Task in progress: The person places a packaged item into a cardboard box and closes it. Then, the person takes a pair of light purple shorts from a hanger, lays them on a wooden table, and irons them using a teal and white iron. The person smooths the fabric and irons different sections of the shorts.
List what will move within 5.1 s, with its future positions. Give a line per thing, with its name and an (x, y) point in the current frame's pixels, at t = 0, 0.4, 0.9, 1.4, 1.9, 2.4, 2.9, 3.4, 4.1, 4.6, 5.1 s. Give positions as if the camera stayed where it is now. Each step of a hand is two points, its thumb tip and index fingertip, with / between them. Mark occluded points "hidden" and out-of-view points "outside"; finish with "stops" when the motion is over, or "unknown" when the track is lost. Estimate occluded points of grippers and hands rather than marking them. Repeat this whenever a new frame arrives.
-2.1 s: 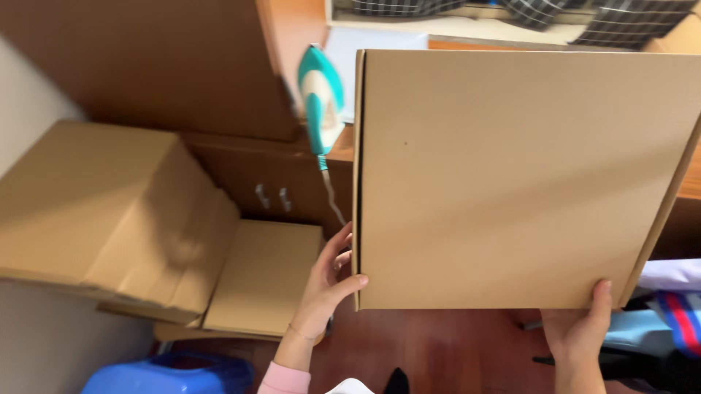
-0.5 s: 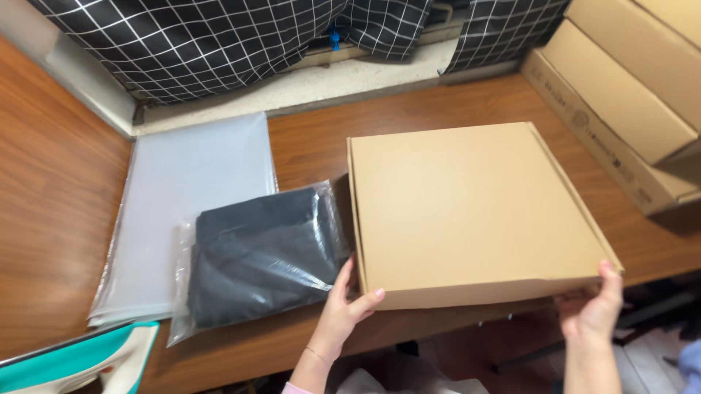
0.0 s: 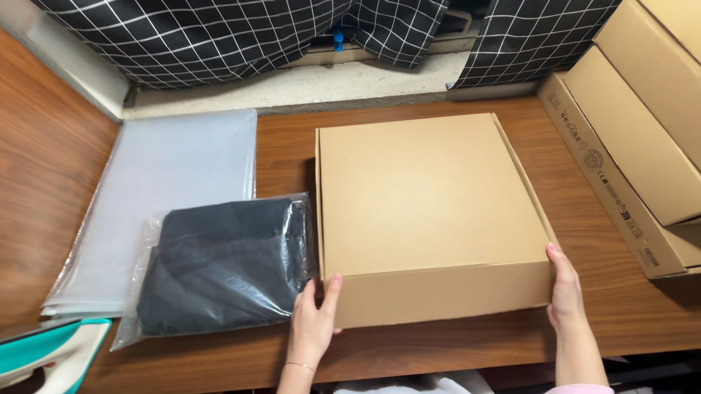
brown cardboard mailer box: (427, 213) (415, 216) (421, 215) (421, 211) (427, 213) (419, 204) (419, 204) (419, 204) (419, 204) (419, 204) (425, 156)
dark garment in clear plastic bag: (222, 266) (222, 266) (222, 266) (222, 266) (222, 266) (222, 266) (237, 264) (236, 254) (439, 226) stops
left hand: (338, 277)/(326, 275) (322, 288)/(318, 319) (299, 193)/(264, 144) (304, 135)/(296, 122) (274, 212)/(278, 206) (129, 279)/(126, 270) (155, 259)/(157, 261) (148, 258)/(159, 254) (348, 220)/(355, 221) (371, 237)/(364, 235) (331, 130)/(330, 118)
right hand: (550, 249)/(546, 241) (564, 239)/(531, 240) (534, 274)/(525, 260) (551, 287)/(541, 269) (560, 272)/(575, 263) (380, 240)/(376, 236) (304, 249)/(327, 246) (306, 238)/(303, 247) (536, 217)/(533, 216) (509, 225)/(507, 221) (581, 229)/(582, 219)

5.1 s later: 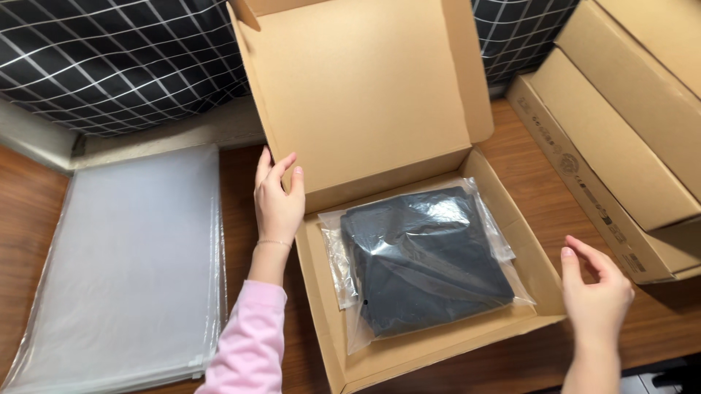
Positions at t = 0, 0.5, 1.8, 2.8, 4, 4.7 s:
brown cardboard mailer box: (400, 188) (404, 200) (414, 271) (447, 264) (442, 248) (453, 324)
left hand: (296, 171)/(295, 156) (302, 206)/(293, 188) (265, 341)/(290, 317) (261, 372)/(267, 300) (202, 325)/(225, 260) outside/(216, 315)
right hand: (569, 251)/(569, 239) (545, 267)/(539, 255) (590, 314)/(575, 307) (664, 285)/(654, 242) outside/(685, 141) outside/(675, 241)

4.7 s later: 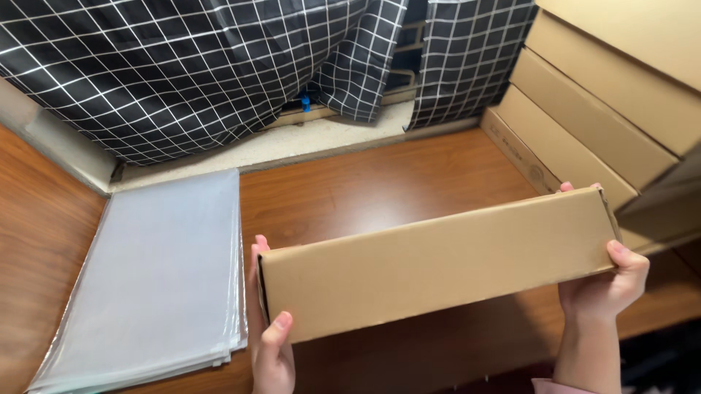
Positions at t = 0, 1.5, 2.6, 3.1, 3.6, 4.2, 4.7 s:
brown cardboard mailer box: (436, 263) outside outside outside outside outside outside
left hand: (285, 314)/(257, 251) outside unknown
right hand: (617, 248)/(589, 193) outside outside outside outside outside outside

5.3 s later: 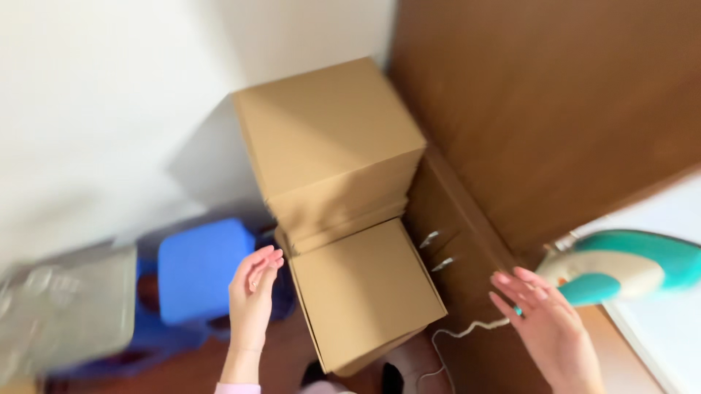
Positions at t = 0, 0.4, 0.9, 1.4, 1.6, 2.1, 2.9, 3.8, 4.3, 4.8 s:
left hand: (277, 263)/(276, 252) (335, 306)/(348, 285) outside outside outside outside outside unknown
right hand: (537, 295)/(516, 274) outside outside outside outside outside unknown

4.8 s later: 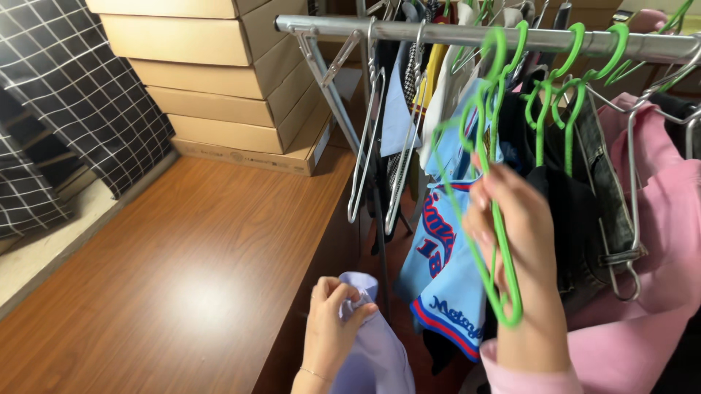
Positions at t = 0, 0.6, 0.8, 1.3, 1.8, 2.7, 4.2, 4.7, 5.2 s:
light purple satin shorts: (370, 345) (352, 323) (350, 327) outside (283, 372) (201, 305) (183, 303) stops
green plastic hanger: (487, 186) (439, 127) (417, 130) (417, 130) hidden hidden hidden hidden hidden
left hand: (373, 308)/(356, 310) (325, 275)/(311, 290) (326, 292)/(311, 302) outside/(282, 368) outside (142, 352)/(95, 353) outside outside outside
right hand: (483, 177)/(465, 168) (440, 149)/(447, 137) (435, 241)/(434, 222) (332, 364)/(321, 365) (315, 260)/(303, 245) (179, 232)/(170, 219) (197, 391)/(195, 389) outside outside

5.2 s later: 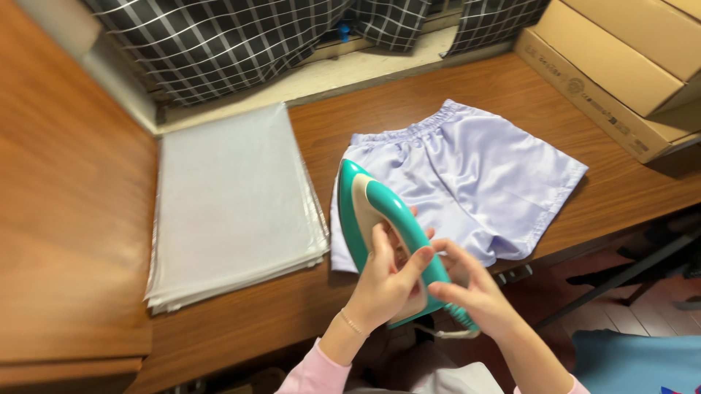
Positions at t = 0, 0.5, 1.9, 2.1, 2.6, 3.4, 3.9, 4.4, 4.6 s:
teal and white iron: (386, 241) (523, 170) (512, 133) (510, 137) (476, 149) (479, 172) (507, 210) (552, 187) (568, 171)
left hand: (425, 249)/(411, 226) (393, 192)/(378, 178) (439, 144)/(434, 132) (538, 137)/(522, 134) (511, 149)/(501, 148) (443, 193)/(438, 173) (441, 203)/(441, 179) stops
right hand: (428, 286)/(422, 254) (537, 175)/(536, 170) (534, 132)/(527, 132) (566, 128)/(535, 135) (550, 147)/(533, 153) (483, 161)/(477, 150) (514, 215)/(506, 195) (557, 183)/(554, 164) (573, 166)/(568, 147)

